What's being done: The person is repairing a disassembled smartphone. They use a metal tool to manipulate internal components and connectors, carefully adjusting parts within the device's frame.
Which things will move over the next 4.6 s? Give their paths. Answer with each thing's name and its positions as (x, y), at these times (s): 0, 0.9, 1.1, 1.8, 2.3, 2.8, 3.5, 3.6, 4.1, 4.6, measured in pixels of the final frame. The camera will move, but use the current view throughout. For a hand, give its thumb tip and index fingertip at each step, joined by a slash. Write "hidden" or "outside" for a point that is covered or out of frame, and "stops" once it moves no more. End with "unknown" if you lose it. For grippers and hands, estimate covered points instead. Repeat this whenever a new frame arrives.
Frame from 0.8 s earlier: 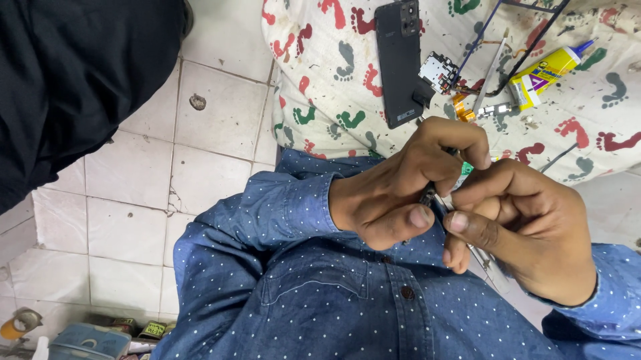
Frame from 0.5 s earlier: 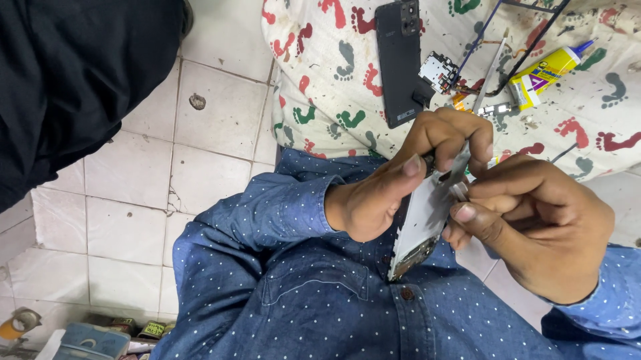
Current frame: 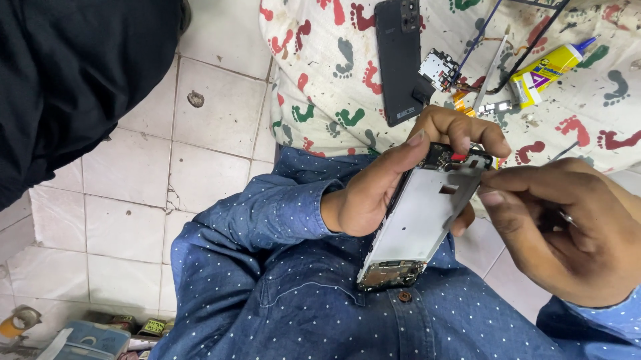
opened smartphone chassis: (421, 217) (417, 223) (415, 223) (413, 227) (416, 224) (418, 224) (420, 227) (419, 229) (418, 230) (419, 234)
metal tweezers: (561, 217) (528, 193) (524, 196) (516, 201) (522, 185) (522, 173) (523, 169) (530, 168) (536, 166) (496, 240)
left hand: (415, 133)/(450, 163) (428, 170)/(454, 167) (425, 173)/(455, 169) (429, 176)/(454, 170) (426, 172)/(456, 166) (424, 168)/(457, 158) (426, 158)/(459, 155) stops
right hand: (491, 194)/(508, 169) (469, 189)/(494, 166) (465, 191)/(488, 172) (461, 192)/(476, 181) (469, 183)/(481, 180) (466, 180)/(478, 178) (459, 183)/(474, 176) (461, 184)/(477, 176) (466, 184)/(484, 167) (480, 216)/(462, 184)

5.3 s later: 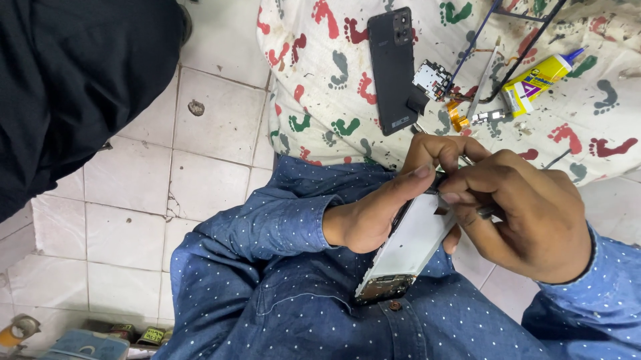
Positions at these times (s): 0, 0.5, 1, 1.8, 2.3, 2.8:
opened smartphone chassis: (414, 238) (414, 237) (412, 238) (414, 239) (421, 242) (427, 246)
metal tweezers: (485, 212) (504, 229) (477, 218) (520, 202) (535, 197) (536, 209)
left hand: (423, 165)/(462, 158) (424, 167)/(446, 174) (429, 172)/(453, 171) (431, 186)/(455, 184) (436, 205)/(450, 182) (446, 219)/(454, 192)
right hand: (460, 202)/(461, 182) (452, 211)/(457, 188) (449, 206)/(463, 182) (457, 199)/(473, 187) (466, 194)/(504, 170) (471, 205)/(505, 187)

